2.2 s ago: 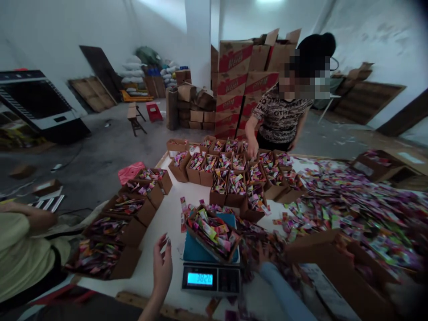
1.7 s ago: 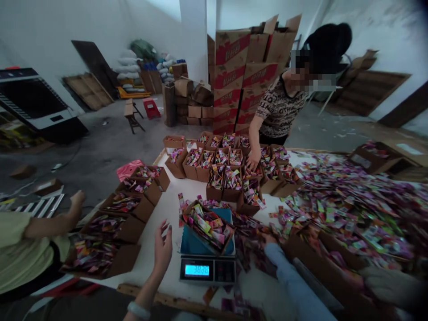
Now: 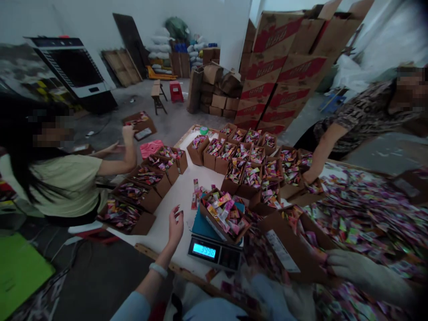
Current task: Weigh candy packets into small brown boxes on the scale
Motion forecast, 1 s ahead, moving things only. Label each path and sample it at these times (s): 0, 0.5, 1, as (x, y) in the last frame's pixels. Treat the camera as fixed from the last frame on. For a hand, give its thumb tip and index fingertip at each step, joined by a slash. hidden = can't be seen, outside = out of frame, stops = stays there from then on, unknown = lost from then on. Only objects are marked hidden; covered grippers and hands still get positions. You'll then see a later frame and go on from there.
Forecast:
left hand: (182, 212)/(180, 207) (184, 210)/(181, 205) (194, 200)/(196, 197)

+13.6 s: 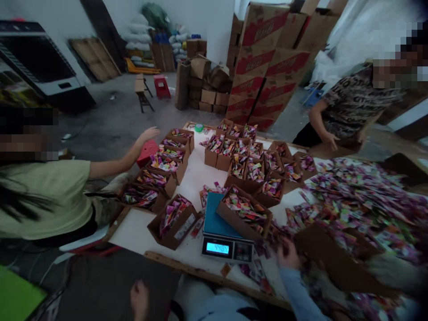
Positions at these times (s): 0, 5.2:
left hand: (140, 278)/(142, 277) (106, 224)/(102, 226)
right hand: (281, 244)/(280, 238) (215, 279)/(211, 272)

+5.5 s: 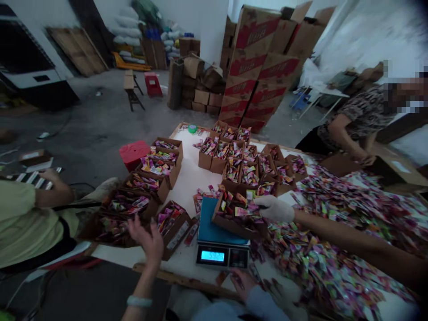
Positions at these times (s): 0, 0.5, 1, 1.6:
left hand: (154, 223)/(137, 216) (208, 210)/(198, 198) (215, 208)/(206, 196) (213, 209)/(204, 198)
right hand: (231, 279)/(225, 275) (253, 212)/(248, 204) (226, 212)/(223, 200) (235, 202)/(233, 201)

